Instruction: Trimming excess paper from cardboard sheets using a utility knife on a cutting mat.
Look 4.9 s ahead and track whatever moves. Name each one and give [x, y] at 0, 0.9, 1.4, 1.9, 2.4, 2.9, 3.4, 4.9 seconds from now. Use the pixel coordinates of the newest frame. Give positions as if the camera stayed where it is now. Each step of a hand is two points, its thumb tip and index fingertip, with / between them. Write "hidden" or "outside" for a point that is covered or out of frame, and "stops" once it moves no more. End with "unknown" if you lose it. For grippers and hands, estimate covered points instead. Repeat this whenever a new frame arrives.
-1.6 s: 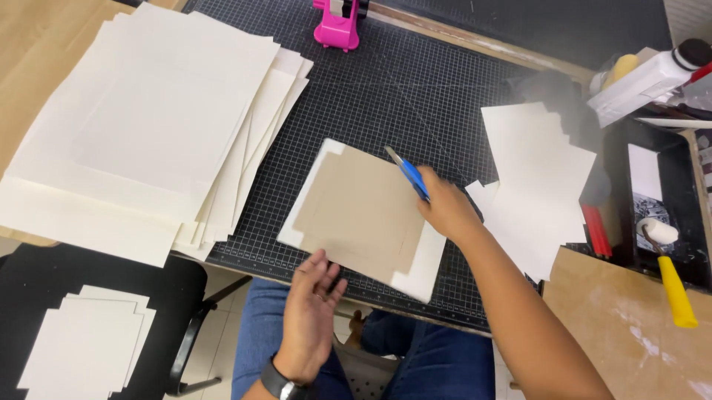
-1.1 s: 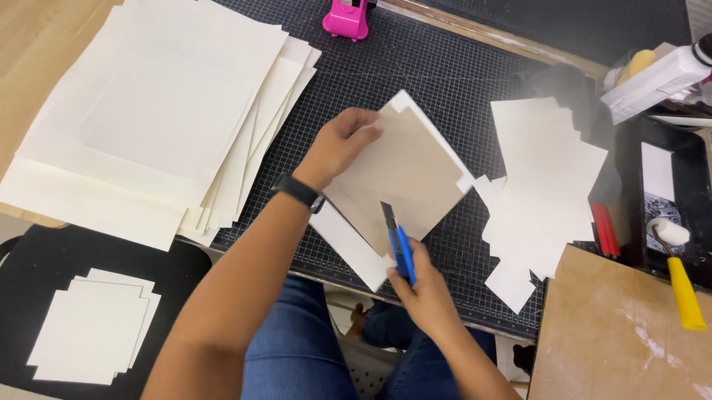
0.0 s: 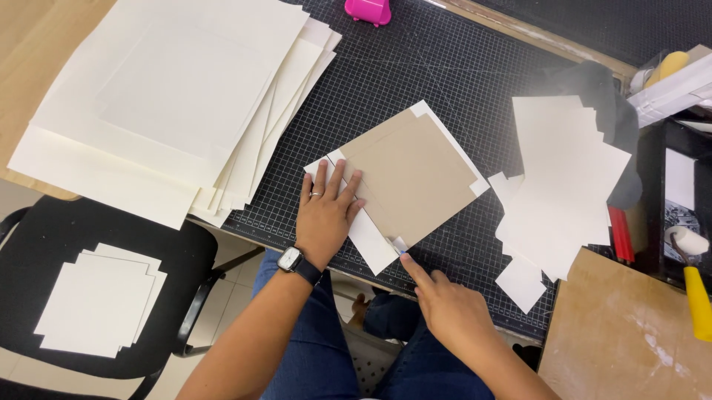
blue utility knife: [405, 257] [416, 294] [585, 282] [556, 290] [443, 284] [432, 283] [435, 291] [399, 264]
notched brown cardboard sheet with white paper backing: [403, 181] [403, 181] [409, 176] [391, 191] [388, 172] stops
wide white paper strip: [354, 224] [363, 262] [547, 233] [529, 223] stops
left hand: [364, 201]/[359, 171] [368, 249]/[359, 217] [450, 209]/[457, 188] [446, 216]/[459, 206] [419, 236]/[424, 210] [419, 249]/[424, 212] [419, 255]/[422, 213] [364, 229]/[366, 207]
right hand: [417, 292]/[406, 257] [388, 302]/[406, 300] [558, 265]/[586, 275] [526, 293]/[549, 281] [433, 303]/[445, 264] [423, 303]/[438, 264] [434, 318]/[439, 274] [399, 287]/[401, 246]

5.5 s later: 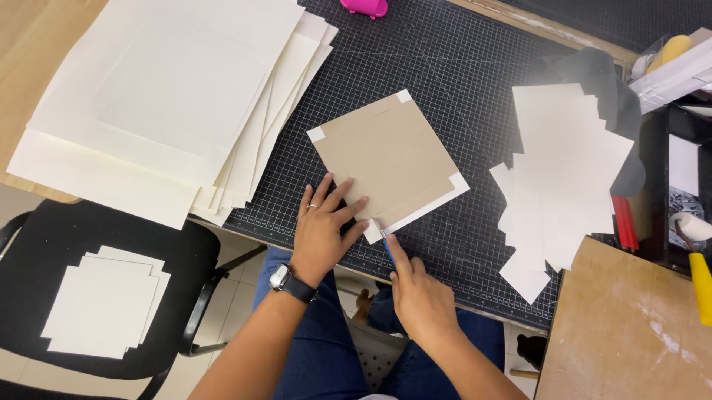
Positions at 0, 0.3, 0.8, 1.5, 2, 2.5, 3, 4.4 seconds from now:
blue utility knife: [389, 250] [390, 238] [405, 266] [468, 288] [490, 245] [480, 199] [464, 210] [458, 264]
notched brown cardboard sheet with white paper backing: [386, 164] [386, 164] [386, 164] [386, 164] [395, 163] [394, 210] stops
small white paper square: hidden hidden [371, 233] [448, 254] hidden hidden hidden hidden
left hand: [367, 223]/[366, 201] [367, 223]/[366, 201] [367, 222]/[365, 202] [357, 201]/[363, 189] [369, 146]/[355, 114] [380, 222]/[374, 190] [436, 222]/[439, 205] [442, 231]/[439, 204]
right hand: [393, 276]/[392, 237] [405, 275]/[390, 235] [418, 302]/[407, 258] [470, 313]/[469, 267] [479, 246]/[507, 219] [469, 216]/[492, 187] [458, 223]/[471, 194] [454, 289]/[462, 252]

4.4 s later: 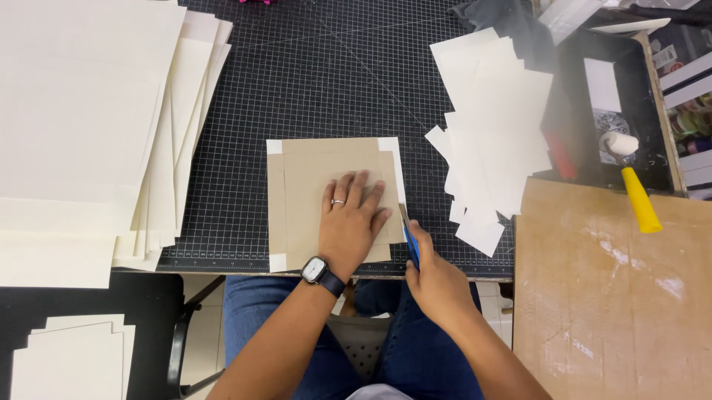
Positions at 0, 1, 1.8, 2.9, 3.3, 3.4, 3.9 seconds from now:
blue utility knife: [411, 241] [457, 270] [385, 242] [379, 248] [397, 272] [405, 258] [392, 216]
notched brown cardboard sheet with white paper backing: [334, 203] [336, 204] [289, 182] [288, 183] [288, 183] [290, 186] [335, 160]
left hand: [389, 211]/[381, 184] [408, 184]/[390, 151] [348, 225]/[342, 212] [354, 222]/[341, 211] [352, 221]/[340, 214] [328, 214]/[319, 203] [303, 128]/[295, 109]
right hand: [412, 267]/[412, 228] [443, 285]/[456, 242] [383, 264]/[384, 223] [386, 275]/[376, 237] [404, 302]/[392, 257] [406, 281]/[401, 232] [378, 216]/[400, 181]

